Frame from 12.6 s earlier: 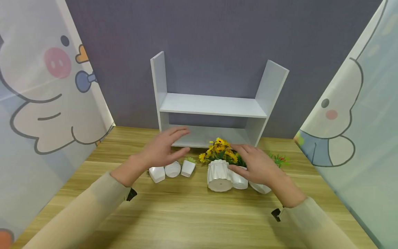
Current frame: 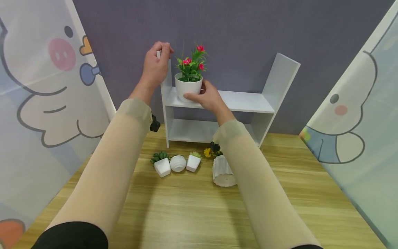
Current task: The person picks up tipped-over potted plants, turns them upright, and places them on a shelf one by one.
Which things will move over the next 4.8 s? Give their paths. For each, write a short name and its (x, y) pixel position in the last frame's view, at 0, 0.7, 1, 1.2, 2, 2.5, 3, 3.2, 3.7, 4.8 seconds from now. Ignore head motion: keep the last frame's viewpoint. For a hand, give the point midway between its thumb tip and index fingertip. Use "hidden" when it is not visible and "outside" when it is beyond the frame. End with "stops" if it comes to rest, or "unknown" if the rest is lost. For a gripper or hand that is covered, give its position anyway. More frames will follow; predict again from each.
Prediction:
leafy yellow flowers in small white pot: hidden (247, 166) (247, 166) (247, 166) (247, 166) (247, 166) (247, 165) (248, 165) (249, 165) (260, 169)
right hand: (190, 85) (207, 90) (222, 106) (233, 119) (259, 167) (255, 177) (255, 174) (253, 173) (252, 173) (265, 177)

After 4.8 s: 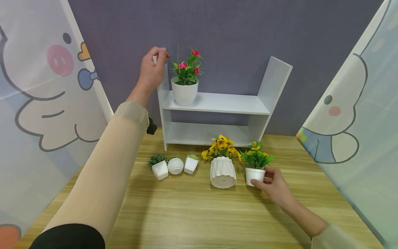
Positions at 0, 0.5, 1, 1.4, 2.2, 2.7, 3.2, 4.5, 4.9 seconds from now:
leafy yellow flowers in small white pot: (256, 169) (258, 167) (257, 165) (255, 164) (254, 164) (254, 155) (245, 129) (220, 89) (219, 88)
right hand: (262, 177) (264, 174) (261, 174) (255, 171) (255, 170) (253, 162) (244, 139) (223, 96) (221, 97)

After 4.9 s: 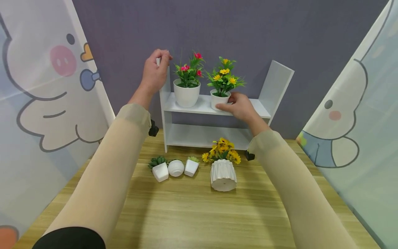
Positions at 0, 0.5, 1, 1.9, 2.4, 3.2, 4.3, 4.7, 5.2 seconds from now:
right hand: (222, 100) (222, 99) (221, 100) (226, 98) (240, 122) (246, 169) (230, 175) (229, 174) (223, 175)

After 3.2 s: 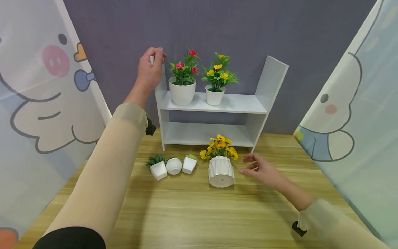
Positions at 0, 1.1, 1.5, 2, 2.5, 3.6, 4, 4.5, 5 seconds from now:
right hand: (243, 166) (227, 172) (227, 171) (220, 172) (216, 173) (222, 173) (224, 175) (225, 178) (228, 177)

